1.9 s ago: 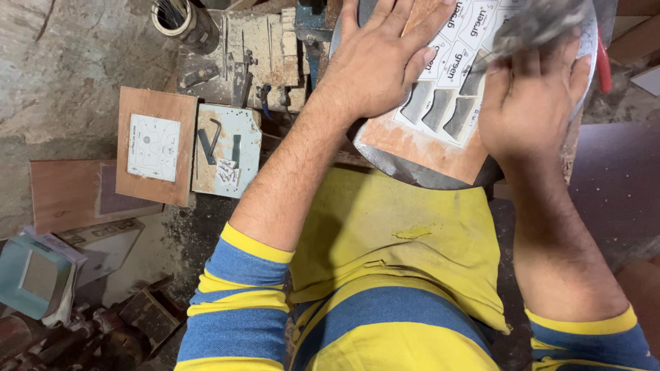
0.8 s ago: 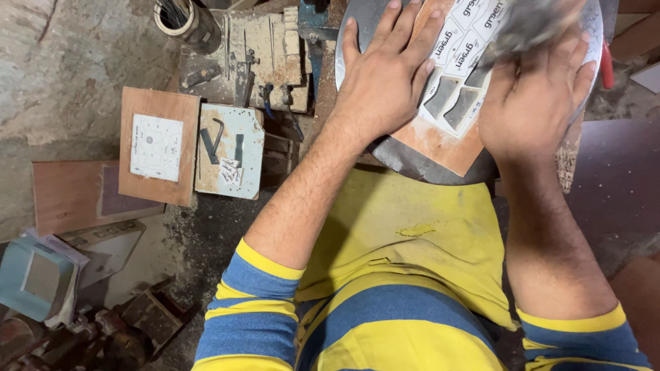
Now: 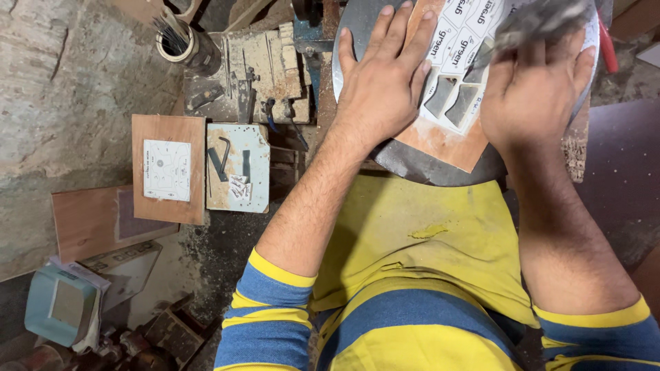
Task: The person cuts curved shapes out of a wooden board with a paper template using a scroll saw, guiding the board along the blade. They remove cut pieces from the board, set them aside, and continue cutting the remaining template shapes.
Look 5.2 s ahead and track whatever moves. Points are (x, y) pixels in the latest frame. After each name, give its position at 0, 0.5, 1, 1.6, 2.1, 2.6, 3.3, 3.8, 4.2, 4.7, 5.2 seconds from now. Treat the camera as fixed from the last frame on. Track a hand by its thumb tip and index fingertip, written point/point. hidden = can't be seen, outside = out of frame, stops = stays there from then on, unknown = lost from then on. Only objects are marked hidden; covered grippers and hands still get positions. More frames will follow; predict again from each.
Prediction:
wooden board with paper template: (464, 54) (454, 56) (449, 56) (434, 66) (422, 69) (419, 71) (417, 70) (418, 68) (418, 66) (421, 62) (424, 59)
left hand: (422, 64)/(430, 15) (427, 42)/(445, 0) (442, 53)/(471, 19) (427, 67)/(449, 20) (421, 81)/(432, 34) (426, 110)/(430, 51) (423, 155)/(431, 55) (425, 151)/(433, 49) (427, 149)/(434, 46) (424, 146)/(433, 39) (429, 141)/(434, 39)
right hand: (502, 64)/(530, 20) (498, 55)/(529, 15) (502, 59)/(502, 30) (500, 116)/(522, 75) (520, 85)/(522, 55) (524, 68)/(513, 54) (534, 64)/(521, 53) (527, 55)/(520, 50) (524, 47)/(519, 46) (528, 39)/(514, 46) (482, 126)/(549, 72)

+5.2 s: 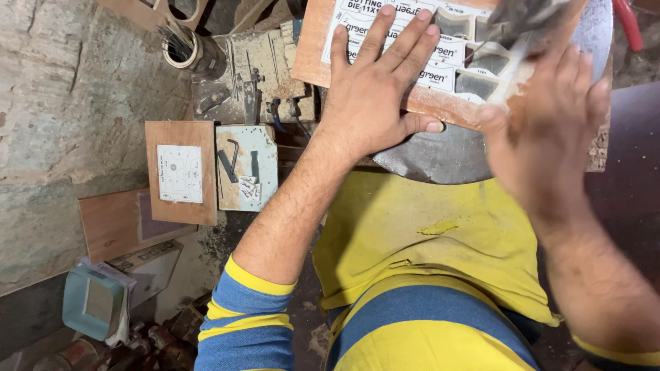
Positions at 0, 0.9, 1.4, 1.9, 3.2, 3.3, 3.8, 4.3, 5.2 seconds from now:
wooden board with paper template: (425, 49) (418, 63) (414, 80) (433, 97) (444, 110) (444, 110) (444, 107) (448, 102) (450, 97)
left hand: (434, 135)/(435, 29) (419, 52)/outside (408, 76)/(387, 6) (412, 101)/(368, 46) (436, 71)/(403, 6) (436, 70)/(403, 4) (438, 68)/(405, 1) (445, 59)/outside (449, 53)/outside
right hand: (489, 116)/(560, 55) (475, 109)/(542, 42) (499, 95)/(534, 27) (513, 65)/(522, 33) (522, 47)/(519, 51) (519, 51)/(516, 42) (520, 47)/(505, 46) (523, 40)/(515, 33) (520, 31)/(518, 22)

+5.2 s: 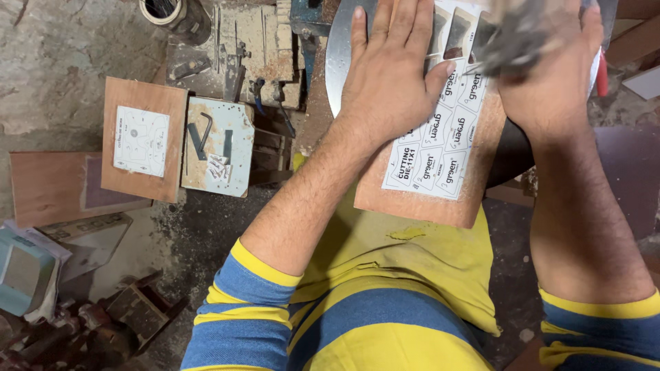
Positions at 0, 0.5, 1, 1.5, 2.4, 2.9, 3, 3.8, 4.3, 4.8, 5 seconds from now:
wooden board with paper template: (437, 109) (436, 107) (439, 100) (429, 104) (433, 102) (432, 102) (435, 100) (447, 84) (457, 80) (472, 91) (478, 99)
small cut wooden piece: hidden hidden hidden hidden hidden hidden hidden hidden hidden (223, 145) (227, 184)
left hand: (444, 66)/outside (443, 63)/outside (445, 55)/outside (436, 65)/outside (439, 57)/outside (436, 62)/outside (435, 62)/outside (427, 4)/outside (435, 81)/(443, 31) (244, 138)/(215, 136) (245, 182)/(217, 176)
right hand: (510, 58)/(509, 49) (501, 61)/(510, 31) (505, 54)/(518, 21) (626, 26)/(633, 12) (509, 64)/(514, 34) (500, 168)/(477, 179) (491, 181)/(459, 188) (475, 183)/(441, 182) (494, 180)/(460, 169) (516, 193)/(489, 204) (526, 187)/(498, 197)

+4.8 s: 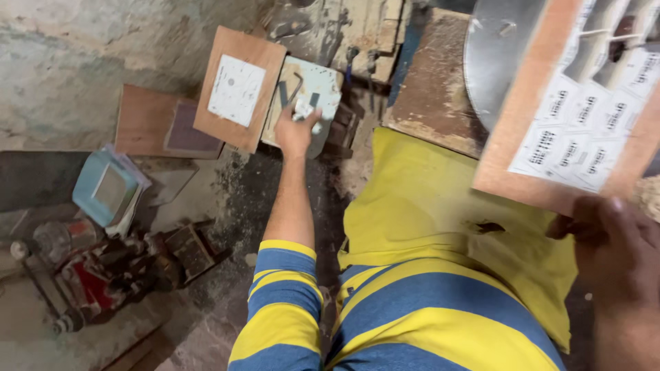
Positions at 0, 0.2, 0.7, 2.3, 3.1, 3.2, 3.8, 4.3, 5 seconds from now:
wooden board with paper template: (588, 93) (590, 103) (587, 131) (554, 88) (561, 85) (562, 85) (562, 85) (555, 85) (547, 66)
small cut wooden piece: (302, 109) (294, 149) (300, 138) hidden hidden hidden hidden hidden hidden
left hand: (323, 106)/(296, 99) (312, 150)/(287, 140) (318, 141)/(283, 122) (588, 68)/(585, 46) (590, 57)/(586, 44) (591, 59)/(582, 47) (546, 48)/(562, 15) (479, 158)/(481, 161) (453, 157)/(462, 149)
right hand: (615, 213)/(576, 220) (628, 209)/(587, 215) (628, 221)/(612, 218) outside outside outside outside (638, 89)/(658, 75) (650, 64)/(607, 46)

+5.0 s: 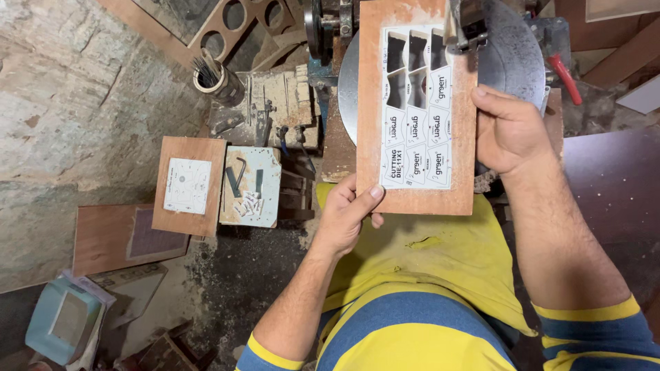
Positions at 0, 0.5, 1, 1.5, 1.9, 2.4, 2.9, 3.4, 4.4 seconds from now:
left hand: (377, 188)/(384, 180) (376, 187)/(383, 179) (377, 187)/(384, 180) (377, 185)/(376, 176) (420, 118)/(398, 86) (443, 92)/(436, 55) (455, 90)/(444, 70) (450, 87)/(453, 76) (420, 105)/(427, 77)
right hand: (480, 89)/(451, 84) (479, 90)/(452, 84) (478, 91)/(451, 84) (497, 78)/(496, 67) outside/(491, 12) (473, 108)/(461, 101) unknown

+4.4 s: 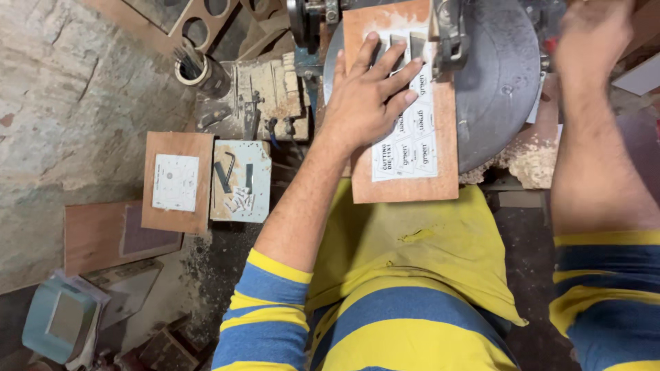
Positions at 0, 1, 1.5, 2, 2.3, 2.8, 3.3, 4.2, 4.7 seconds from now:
left hand: (414, 95)/(421, 65) (416, 97)/(423, 64) (418, 95)/(425, 63) (418, 98)/(425, 65) (418, 96)/(425, 64) (417, 94)/(425, 63) (418, 92)/(427, 60) stops
right hand: (562, 2)/outside (456, 150)/(464, 74) (456, 150)/(463, 68) (461, 150)/(465, 67) (461, 149)/(464, 71) (456, 153)/(465, 69) (458, 148)/(462, 68) (463, 144)/(465, 65) (457, 145)/(464, 64)

